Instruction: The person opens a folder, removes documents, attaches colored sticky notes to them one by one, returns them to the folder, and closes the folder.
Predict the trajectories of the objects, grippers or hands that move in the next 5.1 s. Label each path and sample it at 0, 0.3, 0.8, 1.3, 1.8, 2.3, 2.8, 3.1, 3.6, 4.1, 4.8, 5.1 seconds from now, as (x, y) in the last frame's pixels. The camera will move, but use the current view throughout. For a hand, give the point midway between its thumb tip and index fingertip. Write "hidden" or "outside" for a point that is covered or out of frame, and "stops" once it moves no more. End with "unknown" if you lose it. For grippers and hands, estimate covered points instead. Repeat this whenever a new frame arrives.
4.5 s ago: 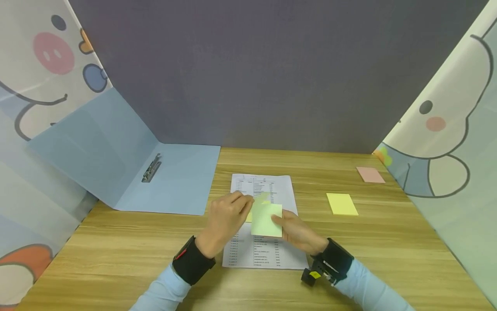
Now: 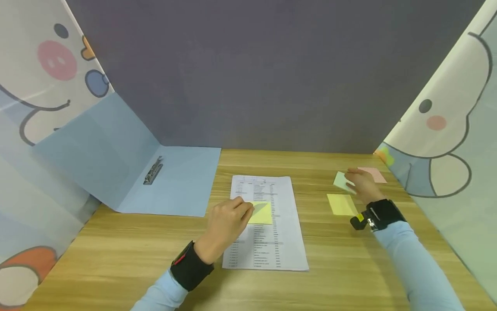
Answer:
single green sticky note: (259, 207) (261, 207) (261, 217) (266, 229) (269, 239) (269, 233) (269, 224) stops
stapled printed document: (265, 222) (265, 222) (265, 222) (265, 222) (264, 221) (265, 214) (264, 208) (265, 204) stops
left hand: (250, 211) (252, 212) (264, 227) (271, 246) (252, 229) (252, 226) (252, 216) (253, 212) (255, 212) stops

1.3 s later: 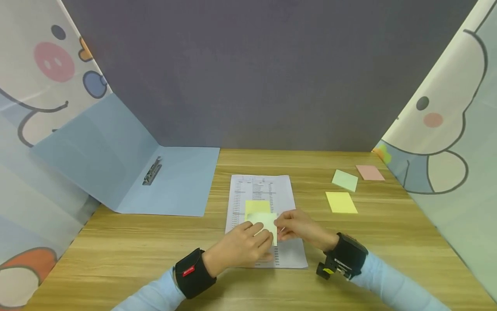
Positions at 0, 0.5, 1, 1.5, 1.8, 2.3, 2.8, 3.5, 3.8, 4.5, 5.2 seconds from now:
single green sticky note: (265, 227) (268, 237) (267, 232) (268, 222) stops
stapled printed document: (263, 220) (263, 220) (263, 213) (263, 207) stops
left hand: (270, 244) (251, 228) (251, 225) (251, 215) (252, 210) (254, 211) (257, 209) (257, 208) (256, 210) (261, 222) (263, 220)
right hand: (276, 231) (282, 239) (280, 234) (281, 223) (282, 220) (282, 220) (282, 220) (282, 221) (282, 221) (282, 221) (272, 219)

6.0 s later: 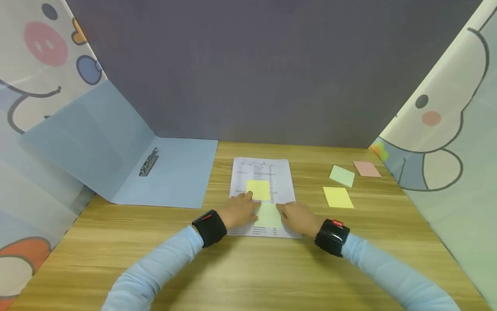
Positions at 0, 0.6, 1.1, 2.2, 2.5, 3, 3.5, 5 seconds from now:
left hand: (259, 215) (264, 218) (255, 218) (264, 216) (259, 217) (248, 222) (239, 224) (262, 241)
right hand: (278, 214) (272, 215) (281, 217) (270, 218) (276, 217) (279, 220) (284, 219) (293, 234)

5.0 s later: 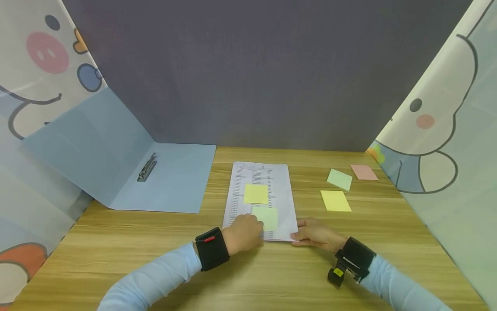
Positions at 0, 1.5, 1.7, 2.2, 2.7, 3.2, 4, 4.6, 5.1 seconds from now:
left hand: (258, 244) (257, 239) (256, 239) (247, 209) (193, 166) (146, 163) (125, 176) (148, 173) (176, 179)
right hand: (290, 237) (291, 236) (291, 236) (290, 235) (290, 235) (290, 235) (290, 236) (290, 244) (318, 207)

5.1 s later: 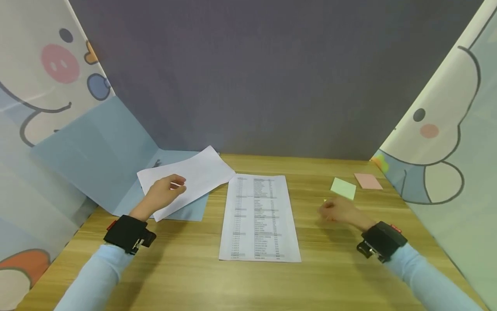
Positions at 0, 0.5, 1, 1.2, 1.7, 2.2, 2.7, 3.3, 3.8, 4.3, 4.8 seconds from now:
pink sticky note pad: (368, 181) (368, 181) (363, 175) (361, 173) (362, 176) (367, 179) (370, 161) (303, 177) (277, 198) (276, 201) (274, 197)
left hand: (180, 186) (212, 207) (224, 221) (224, 221) (225, 225) (223, 225) (226, 227) (253, 219) (270, 217) stops
right hand: (322, 215) (376, 183) (369, 187) (369, 188) (372, 189) (381, 185) (387, 161) (312, 170) (278, 190) (275, 195) (277, 180)

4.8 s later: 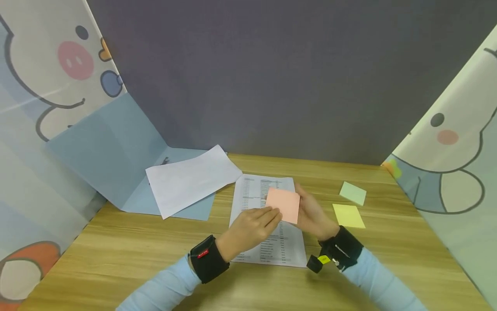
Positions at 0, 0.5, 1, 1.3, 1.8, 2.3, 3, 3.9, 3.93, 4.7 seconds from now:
pink sticky note pad: (283, 206) (281, 208) (279, 209) (278, 210) (278, 211) (274, 210) (269, 209) (267, 213) stops
left hand: (278, 220) (277, 223) (274, 226) (273, 227) (276, 225) (275, 219) (268, 217) (269, 216) (269, 215) (269, 209)
right hand: (285, 185) (281, 186) (277, 188) (277, 188) (277, 189) (276, 189) (272, 213) stops

